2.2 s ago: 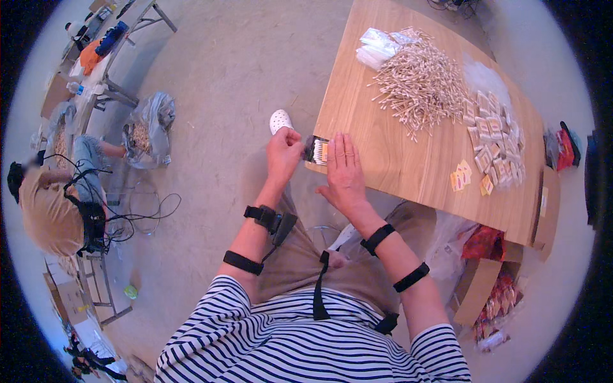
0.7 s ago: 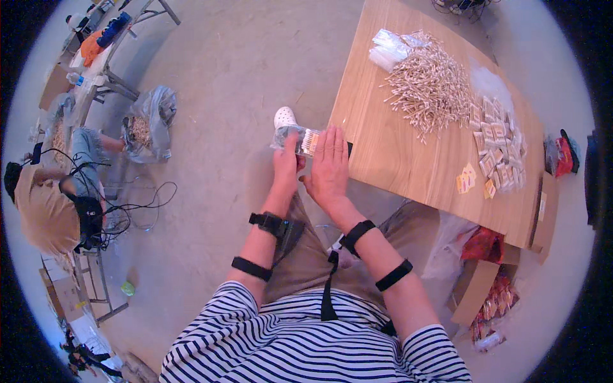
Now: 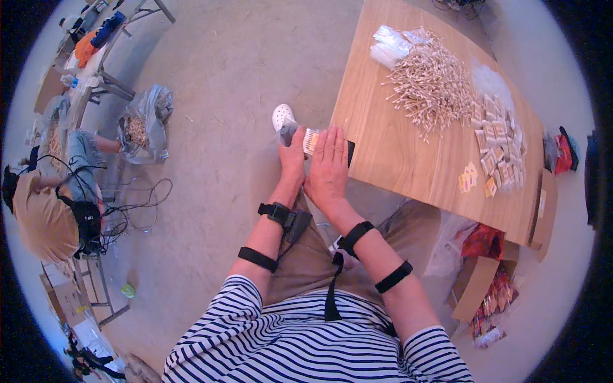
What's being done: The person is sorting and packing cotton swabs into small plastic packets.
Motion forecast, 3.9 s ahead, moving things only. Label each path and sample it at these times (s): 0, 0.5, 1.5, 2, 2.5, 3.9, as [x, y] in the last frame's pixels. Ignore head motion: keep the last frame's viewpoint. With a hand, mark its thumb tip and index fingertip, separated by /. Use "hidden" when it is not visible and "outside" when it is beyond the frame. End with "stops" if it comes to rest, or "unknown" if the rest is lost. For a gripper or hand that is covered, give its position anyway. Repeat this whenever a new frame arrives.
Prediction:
left hand: [301, 128]/[300, 130] [301, 127]/[298, 129] [298, 126]/[297, 126] [298, 126]/[296, 125] [300, 143]/[306, 153] [368, 144]/[366, 115]
right hand: [313, 156]/[326, 131] [317, 178]/[348, 135] [317, 172]/[340, 133] [323, 163]/[343, 136] [337, 173]/[361, 143] [404, 155]/[414, 139]

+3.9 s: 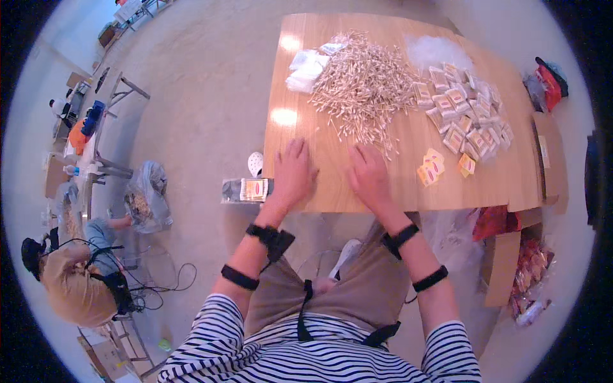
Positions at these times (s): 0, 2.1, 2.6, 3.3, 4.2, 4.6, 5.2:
left hand: [315, 171]/[304, 145] [347, 229]/[338, 184] [348, 227]/[342, 178] [346, 224]/[340, 174] [349, 222]/[343, 176] stops
right hand: [350, 169]/[355, 150] [348, 184]/[350, 181] [370, 169]/[375, 161] [347, 149]/[350, 148] [354, 143]/[358, 144] [358, 150]/[362, 150] [349, 156]/[350, 155]

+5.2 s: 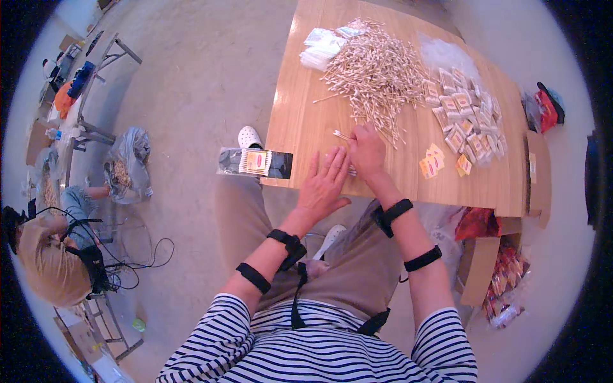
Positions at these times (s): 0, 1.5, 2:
right hand: [353, 140]/[355, 139] [369, 134]/[373, 135] [358, 149]/[359, 148]

